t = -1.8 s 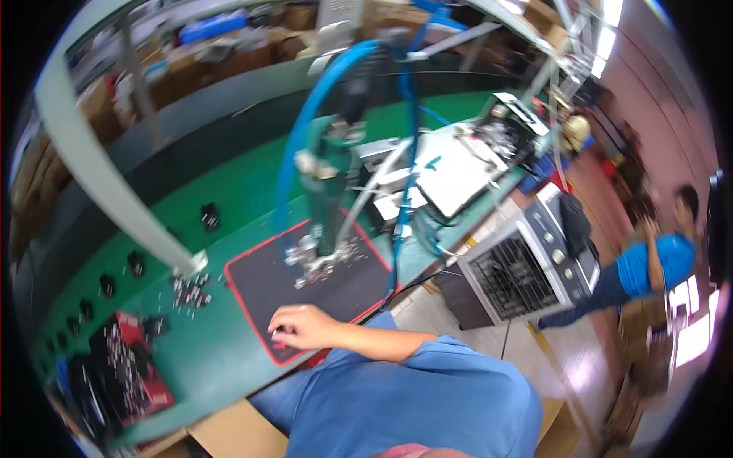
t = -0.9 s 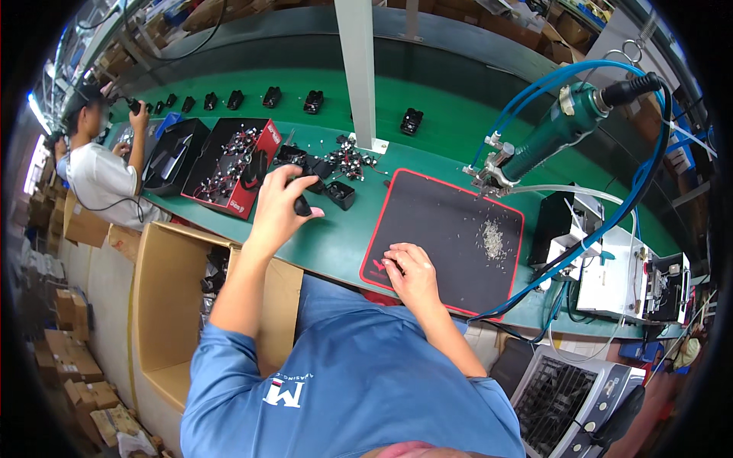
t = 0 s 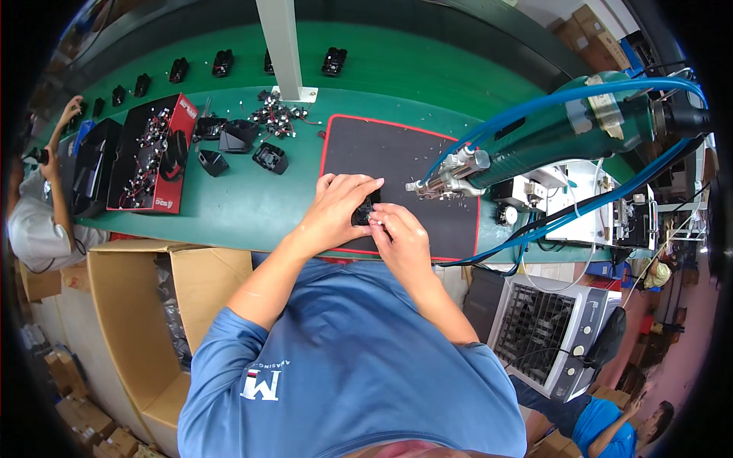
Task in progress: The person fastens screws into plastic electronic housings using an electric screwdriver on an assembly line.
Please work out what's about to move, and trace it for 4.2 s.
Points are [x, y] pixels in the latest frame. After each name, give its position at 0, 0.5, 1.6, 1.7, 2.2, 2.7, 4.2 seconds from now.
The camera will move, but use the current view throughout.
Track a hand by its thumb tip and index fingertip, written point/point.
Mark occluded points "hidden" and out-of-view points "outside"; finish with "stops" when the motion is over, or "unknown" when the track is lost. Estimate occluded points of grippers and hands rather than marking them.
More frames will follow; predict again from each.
green electric screwdriver: [555, 135] [555, 135] [492, 155] [477, 158] [470, 162] [534, 147] [564, 166]
black plastic housing: [365, 208] [366, 206] [363, 202] [363, 201] [362, 201] [363, 202] [371, 95]
left hand: [370, 231]/[380, 181] [368, 225]/[380, 180] [376, 228]/[365, 206] [376, 229]/[364, 208] [376, 229]/[364, 209] [375, 230]/[367, 186] [371, 117]/[372, 74]
right hand: [375, 223]/[375, 215] [369, 217]/[372, 212] [540, 216]/[441, 115] [520, 223]/[426, 124] [501, 222]/[417, 132] [586, 223]/[463, 95] [581, 215]/[516, 124]

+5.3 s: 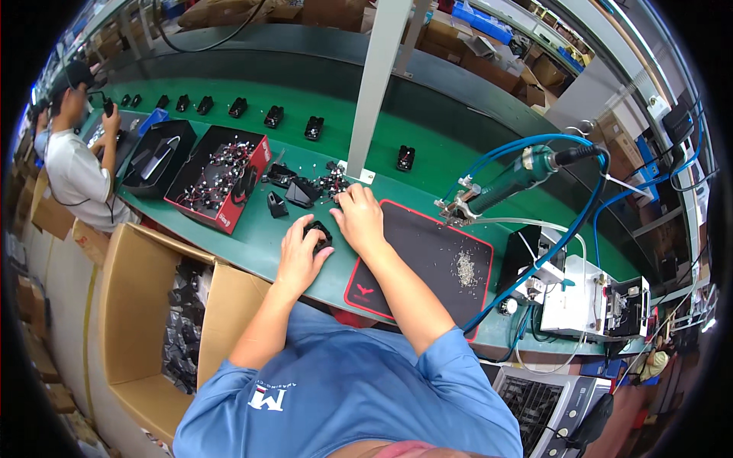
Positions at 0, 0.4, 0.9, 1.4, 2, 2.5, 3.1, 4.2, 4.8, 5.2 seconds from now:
green electric screwdriver: [512, 180] [512, 180] [512, 180] [512, 180] [512, 180] [512, 180] [512, 180] [491, 258] [495, 257] [501, 240]
black plastic housing: [318, 236] [323, 265] [390, 271] [390, 287] [399, 287] [399, 288] [396, 282] [396, 278] stops
small wired circuit board: [337, 198] [331, 220] [418, 298] [418, 307] [412, 305] [400, 296] [394, 287] hidden hidden hidden
left hand: [328, 251]/[321, 235] [335, 279]/[329, 252] [396, 298]/[400, 263] [362, 311]/[383, 268] [393, 310]/[415, 271] [392, 308]/[414, 274] [394, 304]/[412, 266] [398, 303]/[399, 283] [399, 301]/[396, 285] [396, 302]/[403, 274]
right hand: [337, 213]/[341, 198] [335, 221]/[337, 219] [417, 304]/[420, 297] [422, 314]/[421, 304] [414, 311]/[416, 304] [402, 302]/[403, 297] [425, 288]/[432, 273] [516, 289]/[463, 224] [518, 292]/[466, 227] [538, 281]/[472, 217]

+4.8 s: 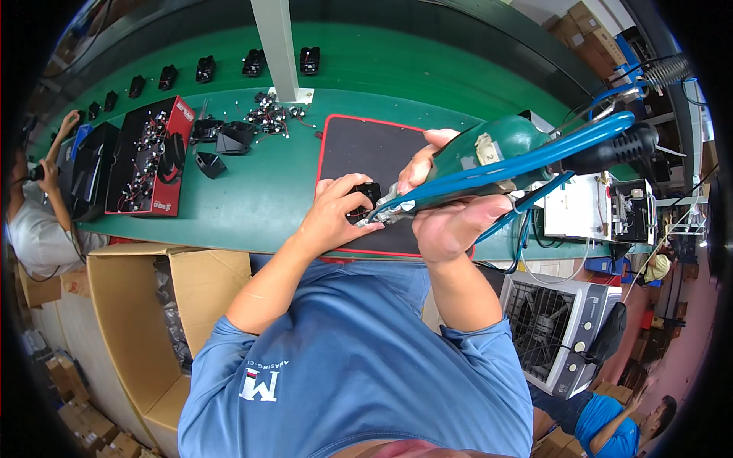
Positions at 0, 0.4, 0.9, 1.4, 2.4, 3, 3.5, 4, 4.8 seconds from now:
green electric screwdriver: [479, 160] [484, 140] [461, 150] [443, 152] [556, 92] stops
black plastic housing: [364, 200] [362, 201] [364, 208] [361, 207] [363, 70] [333, 73] stops
black plastic housing: [233, 140] [233, 140] [233, 140] [233, 140] [233, 140] [239, 138] [232, 148] [281, 190] [365, 202]
small wired circuit board: hidden hidden hidden hidden hidden [304, 117] [301, 112] [311, 120] [391, 221]
left hand: [376, 228]/[367, 211] [374, 229]/[372, 196] [378, 233]/[373, 184] [376, 231]/[370, 184] [349, 102]/[353, 69] [256, 148]/[220, 128] [256, 153]/[222, 129] [303, 201]/[274, 170] [367, 229]/[370, 177]
right hand: [520, 218]/[432, 129] [549, 205]/[437, 115] [503, 210]/[410, 122] [483, 202]/[390, 132] [367, 207]/[371, 190] [310, 133]/[305, 116] [298, 119]/[305, 105] [309, 126]/[310, 117] [397, 224]/[401, 214]

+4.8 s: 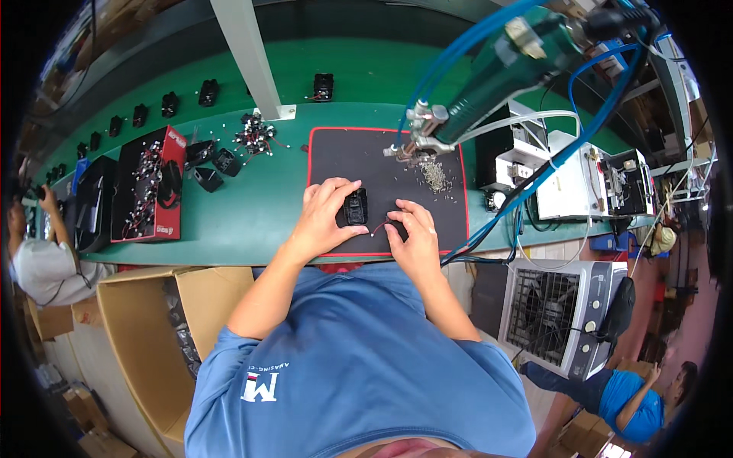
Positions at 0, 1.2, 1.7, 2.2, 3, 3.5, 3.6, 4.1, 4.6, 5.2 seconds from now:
green electric screwdriver: [504, 74] [504, 74] [504, 74] [503, 92] [437, 151] [437, 150] [438, 152] [481, 134] [411, 145] [437, 109]
small wired circuit board: [384, 223] [358, 221] [355, 218] [356, 219] hidden hidden hidden hidden hidden hidden
left hand: [361, 233]/[358, 183] [363, 232]/[365, 189] [359, 235]/[361, 188] [363, 233]/[358, 207] [366, 232]/[356, 216] [365, 231]/[357, 216] [364, 231]/[357, 215] [365, 233]/[357, 191] [366, 237]/[358, 189] [365, 234]/[358, 182]
right hand: [391, 225]/[393, 215] [364, 221]/[364, 216] [361, 225]/[360, 215] [555, 113]/[496, 63] [489, 200]/[394, 132] [491, 198]/[395, 135] [490, 200]/[394, 138] [550, 194]/[413, 108] [459, 192]/[371, 134] [509, 159]/[402, 93]

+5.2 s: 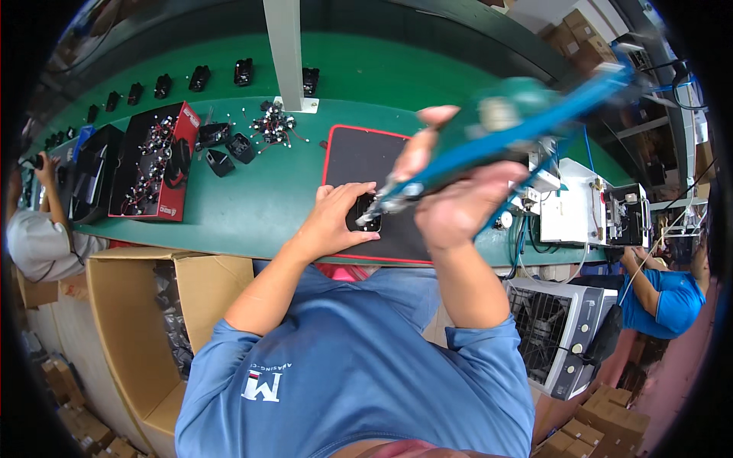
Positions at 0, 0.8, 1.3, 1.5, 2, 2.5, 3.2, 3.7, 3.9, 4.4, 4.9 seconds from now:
green electric screwdriver: [481, 132] [553, 125] stops
black plastic housing: [364, 213] [344, 78] stops
black plastic housing: [240, 148] [235, 148] [232, 148] [237, 158] [274, 177] [320, 201] [371, 220] [350, 191] [348, 225] [381, 220] [380, 224]
small wired circuit board: hidden hidden hidden hidden hidden [351, 209] [387, 226] [395, 238] [394, 234] [384, 229] [382, 234]
left hand: [374, 239]/[373, 187] [280, 137]/[278, 120] [244, 168]/[236, 153] [236, 163]/[228, 160] [254, 161]/[258, 150] [314, 212]/[308, 168] [375, 250]/[381, 193] [367, 218]/[340, 157] [356, 260]/[356, 197] [379, 244]/[388, 195] [380, 249]/[390, 203]
right hand: [539, 189]/[442, 108] [373, 220]/[373, 200] [286, 134]/[287, 127] [274, 134]/[276, 131] [331, 198]/[333, 184] [352, 222]/[357, 207] [386, 231]/[389, 221] [393, 244]/[399, 236] [394, 243]/[400, 233] [383, 240]/[390, 231] [385, 239]/[387, 231]

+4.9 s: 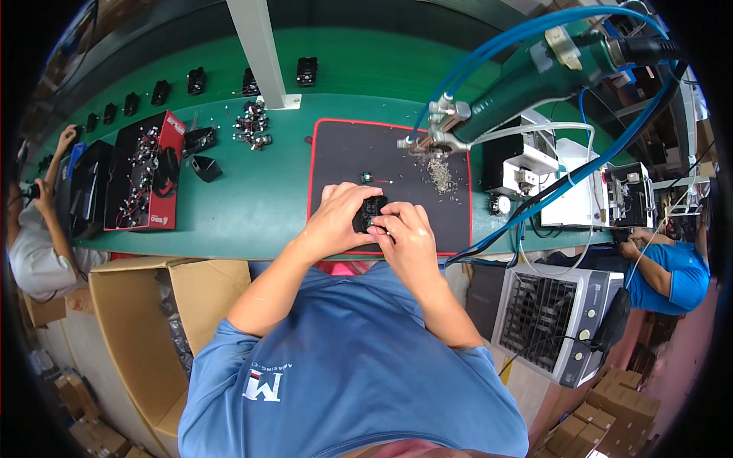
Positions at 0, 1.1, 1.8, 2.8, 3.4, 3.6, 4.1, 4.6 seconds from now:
green electric screwdriver: [529, 86] [496, 77] [486, 143] [467, 155] [457, 154] [452, 163] [482, 136] [441, 143]
black plastic housing: [370, 214] [365, 208] [360, 205] [360, 206] [358, 201] [361, 205] stops
left hand: [373, 239]/[380, 192] [376, 231]/[372, 182] [374, 233]/[362, 211] [375, 235]/[361, 214] [374, 229]/[361, 208] [377, 232]/[363, 212] [374, 232]/[365, 186] [375, 235]/[365, 189]
right hand: [377, 229]/[379, 221] [529, 87]/[490, 51] [546, 206]/[416, 117] [520, 213]/[410, 135] [515, 202]/[418, 130] [498, 212]/[414, 142] [562, 188]/[434, 98] [500, 193]/[389, 125]

